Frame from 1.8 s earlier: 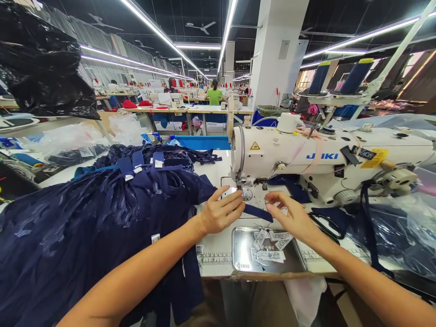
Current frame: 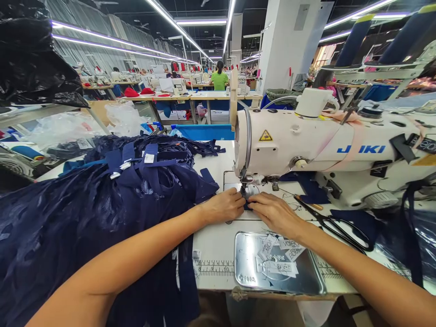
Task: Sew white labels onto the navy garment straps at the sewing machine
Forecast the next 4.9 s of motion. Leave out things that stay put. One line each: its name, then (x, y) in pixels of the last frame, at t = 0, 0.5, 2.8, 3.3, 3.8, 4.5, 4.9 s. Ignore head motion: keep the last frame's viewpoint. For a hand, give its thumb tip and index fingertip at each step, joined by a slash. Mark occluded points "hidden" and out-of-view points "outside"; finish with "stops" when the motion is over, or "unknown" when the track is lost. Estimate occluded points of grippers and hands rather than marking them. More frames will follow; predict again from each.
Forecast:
navy garment strap: (247, 203) (242, 202) (241, 189) (234, 182) (225, 189) (221, 207) (232, 210)
left hand: (241, 209)/(237, 210) (236, 207)/(237, 209) (233, 191)/(238, 190) (223, 187)/(225, 188) (216, 189)/(217, 197) (214, 209)/(214, 217) (214, 214)/(214, 219)
right hand: (255, 207)/(251, 212) (251, 210)/(243, 212) (253, 198)/(244, 191) (260, 192)/(256, 190) (278, 203)/(283, 206) (250, 209)/(257, 217) (246, 212)/(243, 219)

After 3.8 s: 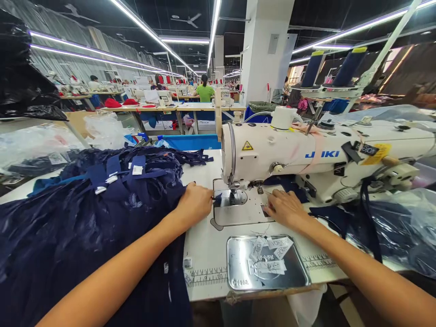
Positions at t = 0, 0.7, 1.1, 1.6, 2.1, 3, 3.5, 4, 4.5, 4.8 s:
navy garment strap: (215, 197) (212, 214) (223, 215) (229, 216) (223, 207) (219, 206) (217, 211) (220, 215) (225, 212) (227, 214)
long white printed label: hidden hidden (212, 220) (214, 228) (209, 224) (203, 226) (199, 233) (202, 232) stops
left hand: (207, 197)/(208, 206) (206, 217)/(207, 224) (206, 222)/(206, 226) (220, 232)/(214, 236) (212, 231)/(211, 219) (199, 236)/(196, 245) (190, 243)/(189, 252) (196, 243)/(200, 245) (197, 240)/(190, 254) (194, 236)/(188, 246)
right hand: (265, 206)/(270, 209) (240, 214)/(247, 221) (236, 217)/(234, 224) (235, 210)/(240, 217) (215, 215)/(223, 224) (212, 211)/(221, 220) (211, 215)/(220, 226) (216, 215)/(222, 224) (220, 216)/(225, 226) (223, 217)/(228, 228)

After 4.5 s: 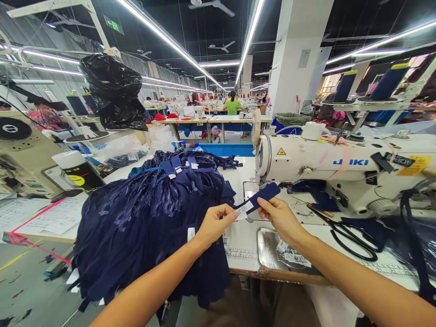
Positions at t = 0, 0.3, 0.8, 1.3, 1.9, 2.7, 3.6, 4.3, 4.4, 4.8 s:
navy garment strap: (261, 197) (263, 198) (271, 201) (259, 205) (263, 210) (248, 238) (229, 243) stops
long white printed label: (244, 210) (246, 209) (257, 205) (252, 208) (252, 211) (245, 213) (220, 217) stops
small metal blade: hidden hidden hidden (284, 203) (286, 199) (256, 247) (236, 226) (234, 232) stops
left hand: (240, 213)/(233, 223) (238, 211)/(233, 218) (259, 207)/(256, 213) (254, 209)/(255, 212) (249, 210)/(256, 208) (249, 225)/(247, 239) (234, 231)/(244, 241) (233, 234)/(238, 248) (234, 234)/(238, 249) (232, 231)/(236, 244)
right hand: (258, 198)/(260, 209) (260, 199)/(263, 209) (270, 204)/(269, 215) (292, 204)/(293, 207) (282, 200)/(287, 206) (256, 248)/(260, 255) (241, 227)/(233, 221) (239, 232)/(228, 227) stops

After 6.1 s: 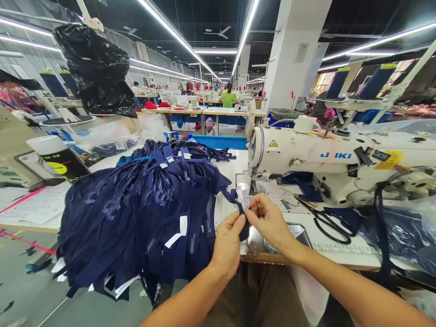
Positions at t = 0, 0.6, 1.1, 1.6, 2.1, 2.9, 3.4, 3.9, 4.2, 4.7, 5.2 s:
navy garment strap: (243, 225) (247, 223) (246, 225) (245, 226) (241, 225) (231, 209) (226, 208) (234, 211) (230, 209) (236, 211) (240, 213)
long white printed label: (245, 200) (243, 196) (246, 197) (243, 196) (243, 199) (253, 190) hidden hidden hidden hidden hidden
small metal blade: hidden (254, 200) (285, 205) stops
left hand: (250, 215)/(252, 207) (250, 213)/(249, 211) (251, 215)/(252, 212) (249, 214)/(251, 211) (246, 214)/(247, 215) (237, 212)/(241, 218) (234, 208)/(237, 213) (239, 213)/(245, 212) (234, 210)/(238, 210) (241, 216)/(245, 215) (242, 215)/(248, 216)
right hand: (246, 211)/(250, 210) (255, 212)/(253, 210) (253, 212)/(250, 217) (252, 213)/(248, 217) (250, 225)/(248, 231) (260, 226)/(251, 224) (253, 236)/(240, 244) (242, 213)/(239, 214) (249, 218)/(247, 226) (247, 214)/(243, 221) (250, 218)/(257, 230)

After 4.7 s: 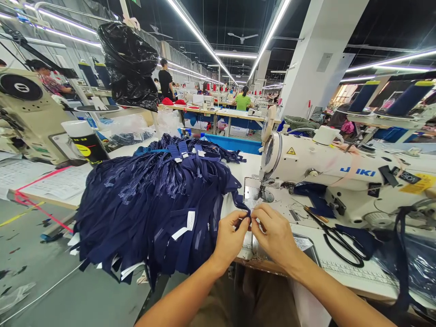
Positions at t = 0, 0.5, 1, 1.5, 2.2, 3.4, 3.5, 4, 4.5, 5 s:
navy garment strap: (245, 213) (249, 216) (241, 211) (240, 213) (237, 211) (234, 235) stops
long white printed label: hidden hidden hidden hidden hidden (301, 208) (301, 210) (309, 209) (302, 220) (301, 223)
left hand: (249, 219)/(254, 218) (250, 218)/(256, 220) (247, 216)/(249, 215) (243, 216)/(248, 217) (245, 211)/(244, 215) (291, 218)/(288, 222) (290, 219)/(288, 224) (294, 222)/(290, 226) (286, 217)/(287, 223) (290, 218)/(289, 223)
right hand: (256, 218)/(252, 224) (260, 222)/(266, 235) (253, 219)/(253, 215) (256, 228)/(259, 239) (265, 223)/(267, 223) (294, 214)/(297, 224) (298, 211)/(300, 221) (322, 204)/(318, 213) (321, 219)/(310, 222) (315, 227)/(301, 227)

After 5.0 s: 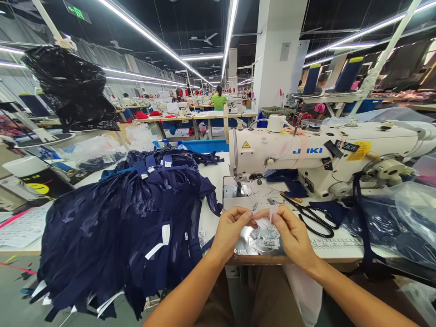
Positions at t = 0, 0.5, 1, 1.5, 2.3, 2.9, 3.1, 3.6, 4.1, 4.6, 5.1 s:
long white printed label: (263, 215) (253, 212) (253, 212) (254, 213) (252, 225) (263, 254) (264, 246) (269, 210) (269, 225) (263, 222) (253, 207)
left hand: (254, 213)/(255, 218) (252, 211)/(247, 213) (251, 211)/(247, 212) (254, 214)/(249, 215) (242, 220)/(248, 220) (241, 225)/(251, 230) (242, 220)/(249, 212) (271, 227)/(264, 219) (270, 226)/(269, 223) (269, 219)/(269, 222) (260, 212)/(258, 215)
right hand: (273, 216)/(262, 220) (261, 222)/(268, 233) (260, 219)/(267, 229) (259, 220)/(265, 229) (249, 218)/(253, 225) (245, 221)/(250, 234) (247, 216)/(254, 226) (266, 193)/(270, 202) (275, 193)/(273, 201) (272, 197)/(267, 203) (270, 207)/(267, 211)

